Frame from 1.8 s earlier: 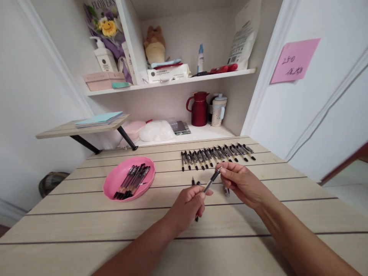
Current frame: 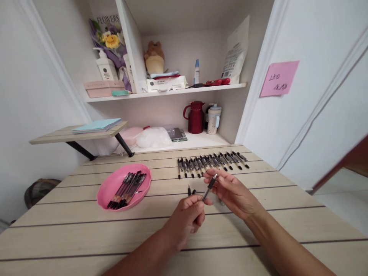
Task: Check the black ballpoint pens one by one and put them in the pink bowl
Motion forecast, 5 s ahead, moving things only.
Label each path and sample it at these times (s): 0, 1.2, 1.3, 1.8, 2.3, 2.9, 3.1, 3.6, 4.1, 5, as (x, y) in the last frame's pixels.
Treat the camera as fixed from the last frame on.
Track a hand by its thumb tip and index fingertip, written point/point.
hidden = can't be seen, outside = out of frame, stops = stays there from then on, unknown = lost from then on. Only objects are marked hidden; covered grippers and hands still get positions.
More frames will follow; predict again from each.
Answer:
black ballpoint pen: (206, 194) (205, 200) (206, 200) (204, 198) (206, 195) (201, 195) (201, 195) (193, 189) (127, 185) hidden
black ballpoint pen: (189, 192) (189, 192) (189, 192) (189, 192) (189, 192) (189, 192) (189, 192) (189, 192) (189, 192) (190, 210)
clear and black pen cap: (221, 201) (221, 201) (221, 201) (223, 187) (217, 173) (206, 183) (206, 183) (199, 182) hidden hidden
left hand: (205, 203)/(211, 204) (208, 210)/(212, 210) (208, 210)/(210, 210) (205, 209)/(204, 211) (204, 207)/(207, 211) (201, 205)/(204, 207) (200, 205)/(203, 206) (187, 195)/(190, 193) (125, 188)/(126, 193) (192, 214)/(189, 205)
right hand: (217, 178)/(211, 173) (211, 182)/(212, 184) (214, 181)/(211, 182) (221, 189)/(218, 183) (217, 174)/(216, 168) (206, 183)/(204, 182) (206, 183)/(203, 182) (207, 182)/(202, 187) (205, 183)/(201, 186) (200, 200)/(202, 201)

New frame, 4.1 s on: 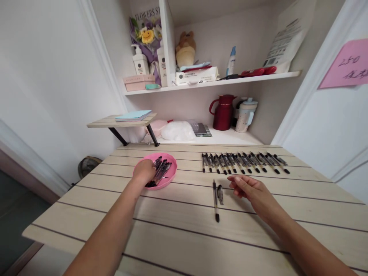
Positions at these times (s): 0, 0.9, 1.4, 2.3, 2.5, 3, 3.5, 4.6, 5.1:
black ballpoint pen: (216, 201) (217, 200) (216, 194) (218, 191) (221, 193) (221, 192) stops
left hand: (155, 170)/(155, 175) (217, 204)/(214, 196) (213, 204)/(212, 190) (214, 201)/(216, 204) (217, 200)/(219, 206) (218, 200)/(218, 206) (219, 200)/(219, 205) (220, 200)/(219, 205) (222, 198)/(221, 202)
right hand: (235, 178)/(228, 180) (227, 194)/(229, 194) (225, 196)/(229, 195) (241, 176)/(239, 174) (239, 178)/(237, 175) (234, 181)/(231, 178) (231, 184)/(228, 184) (231, 180)/(230, 186) (234, 181)/(229, 181)

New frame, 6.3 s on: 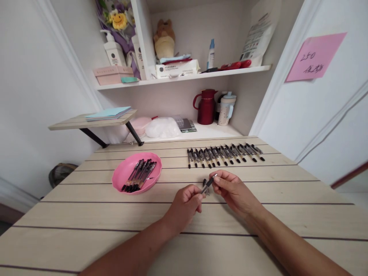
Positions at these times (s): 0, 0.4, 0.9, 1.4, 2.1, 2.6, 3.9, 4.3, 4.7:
black ballpoint pen: (204, 189) (204, 187) (197, 184) (197, 185) (206, 186) (203, 188) (138, 171) hidden hidden
clear and black pen cap: (205, 186) (205, 186) (205, 186) (210, 178) (217, 173) (211, 179) hidden hidden hidden
left hand: (203, 196)/(204, 200) (201, 195)/(202, 200) (197, 191)/(197, 194) (198, 191)/(196, 195) (201, 196)/(201, 200) (200, 196)/(201, 201) (135, 175)/(135, 178) (174, 166)/(174, 164) (187, 158)/(185, 156)
right hand: (214, 179)/(213, 178) (215, 177)/(211, 176) (213, 176)/(210, 173) (210, 182)/(210, 180) (218, 172)/(217, 169) (210, 179)/(209, 176) (205, 186)/(202, 187) (202, 191)/(199, 191) (203, 191)/(199, 191)

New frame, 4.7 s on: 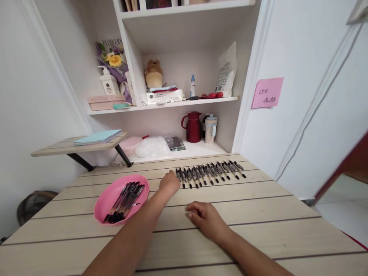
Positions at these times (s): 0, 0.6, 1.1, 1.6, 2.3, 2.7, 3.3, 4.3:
black ballpoint pen: (177, 176) (177, 176) (173, 178) (164, 169) (183, 173) (182, 172) stops
left hand: (176, 180)/(174, 177) (177, 180)/(173, 179) (176, 185)/(173, 178) (167, 173)/(168, 172) (180, 178)/(184, 179) stops
right hand: (190, 216)/(187, 216) (190, 204)/(188, 209) (184, 177)/(185, 180) (183, 182)/(183, 184) (188, 156)/(189, 156) (186, 158)/(187, 160) (186, 158)/(185, 158) (183, 160)/(184, 161)

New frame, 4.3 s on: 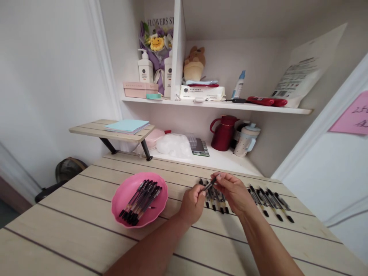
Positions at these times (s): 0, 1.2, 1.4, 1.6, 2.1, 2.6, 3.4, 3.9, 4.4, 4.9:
black ballpoint pen: (206, 188) (184, 174) (194, 177) (202, 183) (207, 186) (207, 183) (209, 179) (212, 178) (174, 187) (145, 194)
clear and black pen cap: hidden hidden (211, 176) (232, 170) (231, 169) (215, 177) (214, 170) (219, 170) hidden hidden
left hand: (205, 193)/(208, 195) (186, 180)/(188, 180) (193, 183)/(196, 186) (201, 189)/(204, 193) (204, 192)/(207, 195) (204, 190)/(208, 187) (208, 184)/(213, 187) (213, 184)/(217, 185) unknown
right hand: (217, 176)/(217, 177) (197, 188)/(196, 186) (208, 180)/(209, 181) (228, 171)/(229, 171) (228, 171)/(227, 166) (212, 177)/(212, 174) (224, 168)/(216, 167) (219, 170)/(215, 168) (217, 177)/(216, 182) (204, 203)/(208, 206)

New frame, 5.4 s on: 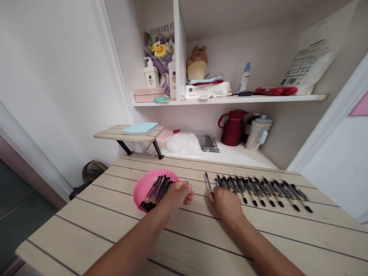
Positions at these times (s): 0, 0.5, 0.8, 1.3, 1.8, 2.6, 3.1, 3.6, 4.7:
black ballpoint pen: (209, 186) (199, 190) (200, 189) (212, 192) (216, 191) stops
left hand: (190, 186)/(192, 191) (203, 188)/(203, 187) (205, 189)/(205, 189) (212, 198)/(216, 197) (213, 201)/(218, 200) stops
right hand: (212, 194)/(215, 199) (224, 191)/(225, 196) (220, 190)/(223, 194) (226, 189)/(229, 188) (226, 179)/(226, 180) (220, 182)/(221, 185) (222, 181)/(221, 185) (224, 181)/(222, 184) (222, 184)/(222, 186)

